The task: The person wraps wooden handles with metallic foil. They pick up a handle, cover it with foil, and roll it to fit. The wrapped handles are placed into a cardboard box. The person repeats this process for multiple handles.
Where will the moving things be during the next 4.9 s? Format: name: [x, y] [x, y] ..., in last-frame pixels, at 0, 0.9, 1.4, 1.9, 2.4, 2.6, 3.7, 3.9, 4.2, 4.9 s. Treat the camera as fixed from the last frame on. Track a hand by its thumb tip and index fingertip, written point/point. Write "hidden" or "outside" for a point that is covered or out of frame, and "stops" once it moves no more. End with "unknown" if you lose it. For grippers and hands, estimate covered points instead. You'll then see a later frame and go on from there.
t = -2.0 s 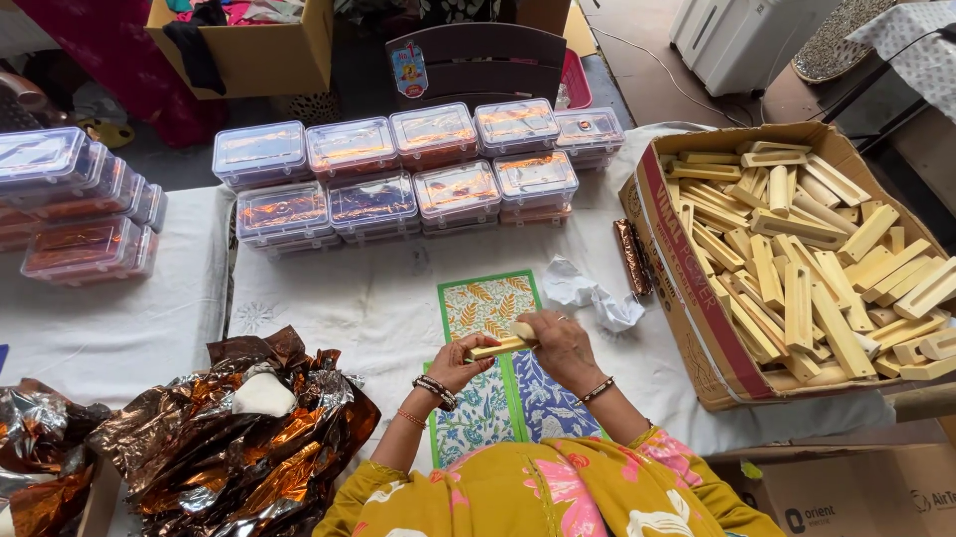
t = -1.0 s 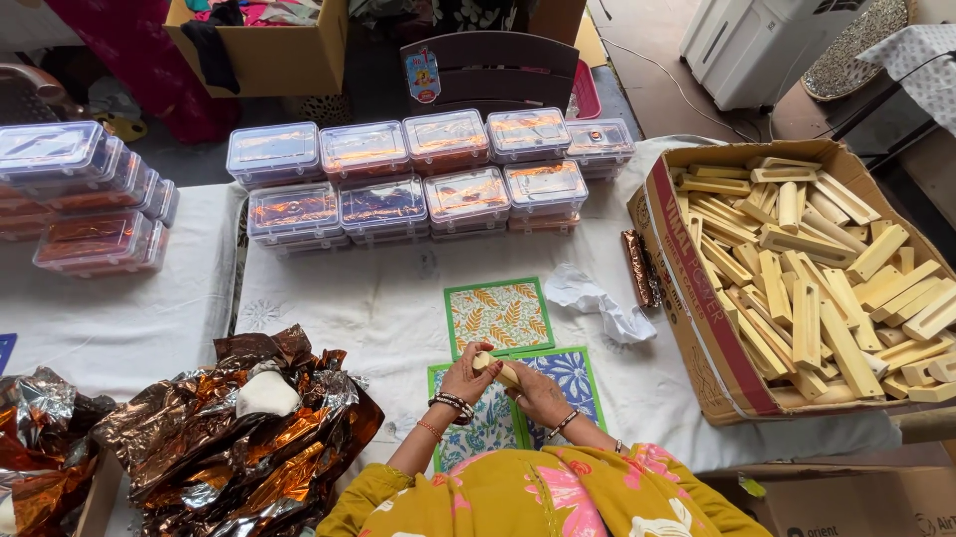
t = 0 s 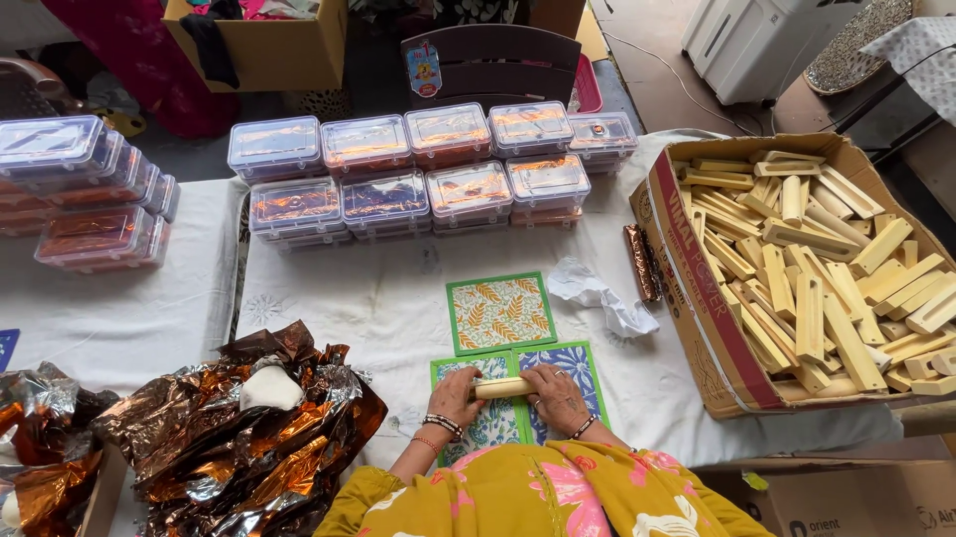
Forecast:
pale wooden handle: [503, 388] [507, 371] [511, 369] [494, 373] [482, 394] [475, 395] [499, 316] [509, 316] [559, 323] [556, 305]
white wiping cloth: [600, 298] [600, 298] [600, 298] [600, 298] [600, 298] [601, 296] [544, 363] [576, 303] [554, 351] [555, 321]
crumpled copper foil sheets: [243, 436] [243, 436] [256, 442] [261, 450] stops
left hand: [482, 403]/[479, 377] [463, 389]/[456, 366] [329, 405]/[318, 397] [392, 402]/[380, 394] [465, 419]/[454, 401] [464, 419]/[449, 411] [495, 346]/[508, 340] [511, 346]/[507, 351] [546, 362]/[538, 378] [557, 355]/[535, 331]
right hand: [529, 399]/[522, 373] [537, 381]/[527, 360] [534, 384]/[527, 353] [513, 382]/[509, 361] [550, 339]/[547, 314] [596, 330]/[591, 315] [542, 378]/[530, 346] [572, 320]/[573, 302] [555, 361]/[550, 346] [552, 296]/[544, 300]

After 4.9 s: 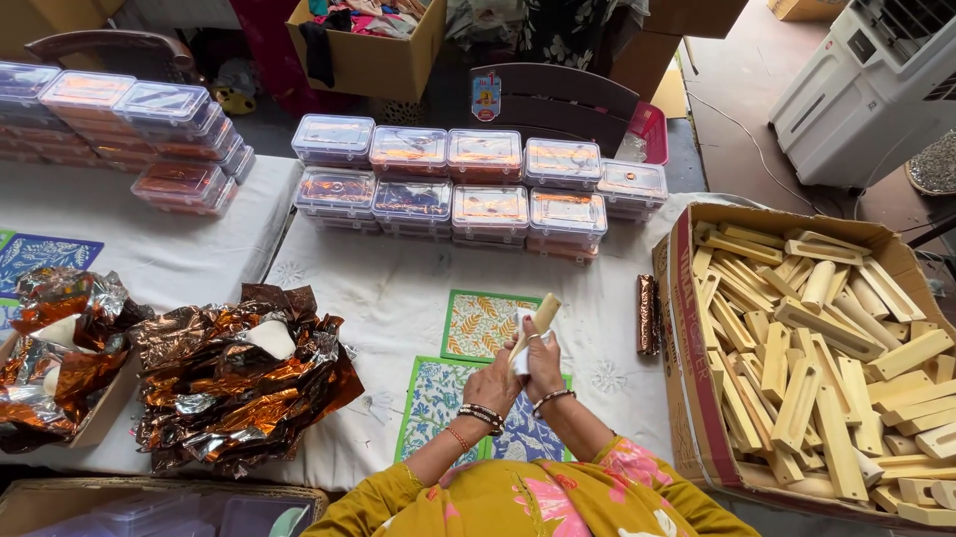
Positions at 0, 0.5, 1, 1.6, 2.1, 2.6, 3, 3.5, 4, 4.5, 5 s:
pale wooden handle: [533, 330] [509, 343] [521, 340] [513, 363] [506, 390] [523, 344] [513, 360] [529, 364] [508, 403] [501, 374] [509, 378]
white wiping cloth: [524, 343] [547, 330] [563, 322] [526, 374] [533, 385] [491, 373] [564, 335] [528, 367] [516, 391] [532, 343] [564, 298]
left hand: [521, 378]/[507, 350] [505, 368]/[501, 383] [515, 375]/[512, 382] [494, 377]/[494, 338] [485, 404]/[471, 382] [508, 390]/[502, 395] [513, 408]/[496, 404] [512, 412]/[487, 381] [491, 407]/[494, 395] [493, 407]/[484, 391] [499, 416]/[492, 399]
right hand: [526, 318]/[524, 322] [567, 315]/[551, 313] [584, 304]/[567, 304] [513, 385]/[514, 372] [532, 415]/[533, 394] [499, 378]/[502, 366] [570, 317]/[564, 322] [516, 371]/[523, 350] [512, 428]/[511, 403] [527, 348]/[538, 342] [584, 358]/[595, 368]

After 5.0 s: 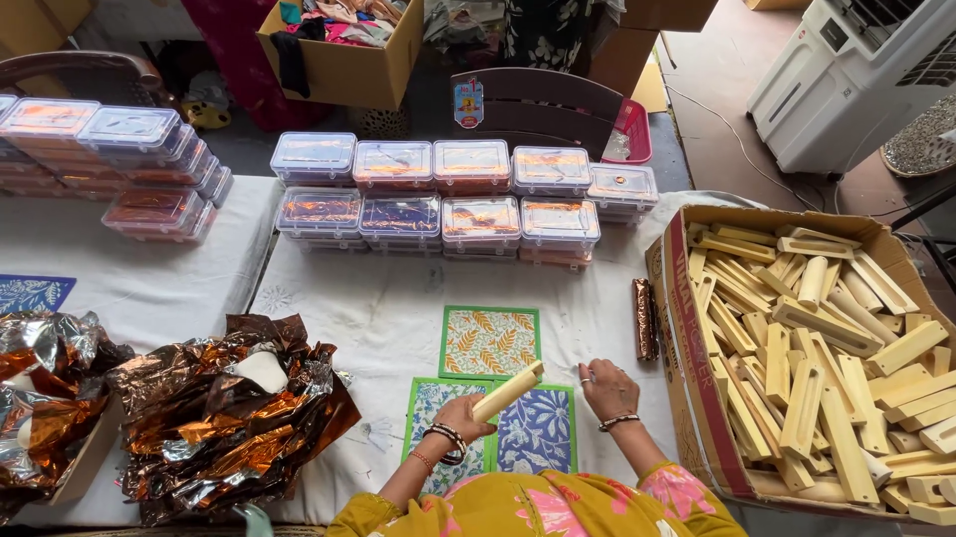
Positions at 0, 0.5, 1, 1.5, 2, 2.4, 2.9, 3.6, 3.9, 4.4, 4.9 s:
pale wooden handle: [506, 392] [513, 409] [494, 369] [491, 369] [490, 371] [491, 370] [499, 374] [498, 370] stops
white wiping cloth: [556, 308] [581, 267] [581, 267] [581, 267] [561, 267] [574, 316] [580, 387] [541, 336] stops
left hand: [498, 433]/[490, 415] [499, 434]/[497, 416] [488, 394]/[477, 378] [479, 387]/[474, 361] [476, 389]/[474, 362] [478, 388]/[476, 360] [482, 386]/[485, 361] [499, 278]/[496, 284] [476, 235]/[483, 248] [479, 250]/[481, 250] [487, 249]/[482, 248]
right hand: [580, 367]/[592, 375] [537, 370]/[519, 372] [552, 376]/[561, 358] [571, 318]/[579, 294] [558, 291]/[576, 279] [579, 335]/[585, 342] [577, 397]/[595, 394] [526, 385]/[524, 357] stops

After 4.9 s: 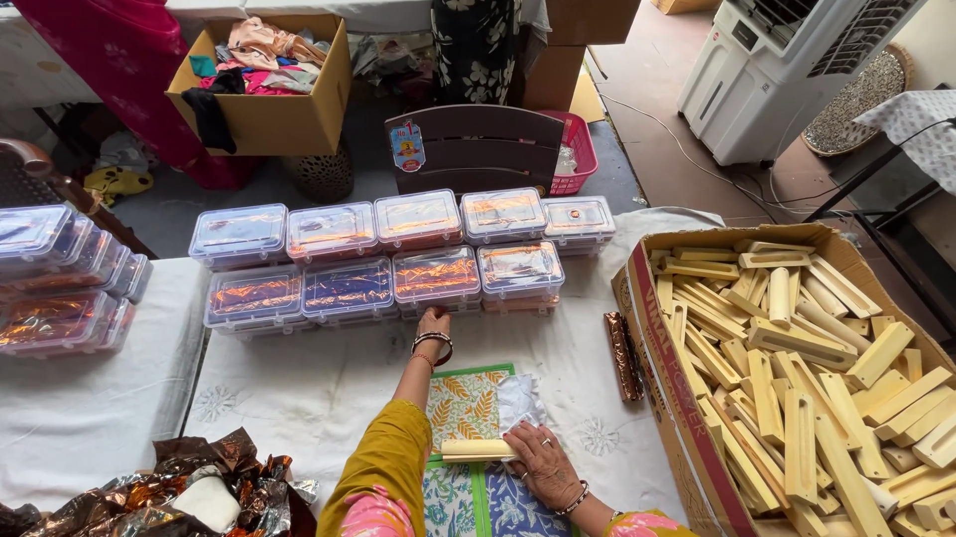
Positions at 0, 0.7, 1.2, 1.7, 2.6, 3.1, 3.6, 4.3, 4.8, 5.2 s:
pale wooden handle: [478, 449] [483, 462] [492, 458] [489, 461] [469, 475] stops
white wiping cloth: [518, 401] [518, 401] [530, 416] [629, 439] [636, 458] stops
crumpled copper foil sheets: [182, 497] [182, 497] [182, 497] [182, 497] [182, 497] [182, 497] outside outside outside outside
left hand: [448, 312]/[442, 310] [461, 483]/[459, 456] [463, 480]/[460, 450] [462, 482]/[460, 453] [445, 497]/[435, 471] outside/[150, 529] outside outside outside outside
right hand: [511, 465]/[506, 432] [512, 469]/[502, 440] [548, 462]/[537, 446] [611, 465]/[627, 433] [515, 476]/[486, 456] [506, 477]/[485, 452] stops

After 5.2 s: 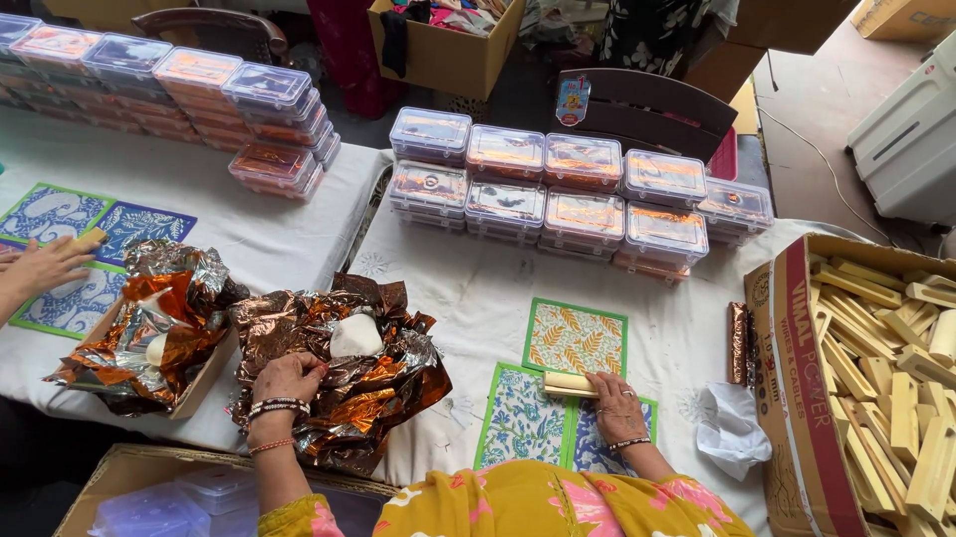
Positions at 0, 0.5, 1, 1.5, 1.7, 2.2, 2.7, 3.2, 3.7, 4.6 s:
white wiping cloth: [732, 428] [732, 428] [732, 428] [732, 428] [732, 428] [732, 428] [732, 428] [732, 428] [732, 428] [655, 343]
crumpled copper foil sheets: [338, 373] [339, 375] [339, 354] stops
left hand: [324, 365]/[320, 364] [352, 317]/[341, 309] [373, 318]/[352, 308] [361, 313]/[355, 313] [357, 318]/[357, 317] [362, 311]/[352, 306] [366, 317]/[355, 309] [486, 328]/[486, 313] [539, 404]/[547, 378] [541, 399]/[550, 374]
right hand: [600, 403]/[589, 373] [599, 402]/[589, 373] [600, 402]/[588, 372] [601, 402]/[588, 373] [601, 401]/[588, 373] [598, 402]/[588, 373] [599, 399]/[588, 372] [590, 396]/[582, 372] [605, 360]/[615, 338] [634, 379]/[636, 402]

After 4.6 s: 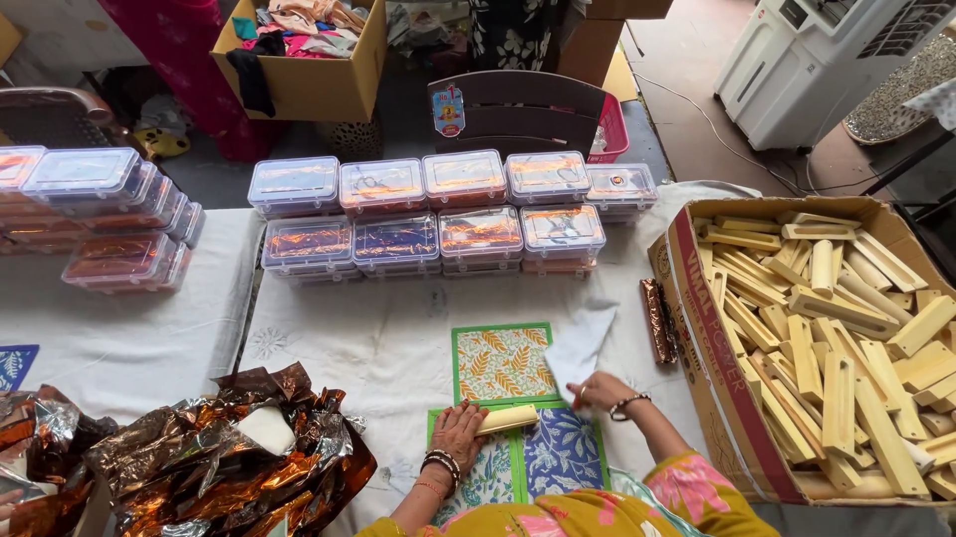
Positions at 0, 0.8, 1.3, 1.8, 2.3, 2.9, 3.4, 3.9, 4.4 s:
pale wooden handle: [506, 419] [501, 422] [499, 420] [501, 423] [502, 418] [503, 419] [503, 420] [482, 437] [491, 416]
white wiping cloth: [580, 346] [557, 385] [753, 360] [757, 352] [791, 429] [793, 442] [790, 452] [788, 462] [788, 462]
left hand: [482, 437]/[484, 408] [479, 438]/[481, 409] [476, 437]/[477, 409] [478, 440]/[480, 411] [479, 439]/[480, 409] [481, 438]/[482, 410] [480, 436]/[482, 408] [478, 447]/[475, 424] [280, 418]/[268, 409]
right hand: [567, 388]/[575, 410] [565, 395]/[560, 385] [761, 373]/[764, 365] [746, 362]/[752, 365] [805, 426]/[815, 418] [753, 454]/[777, 451] [734, 424]/[770, 425] [492, 458]/[484, 421] [514, 434]/[510, 408]

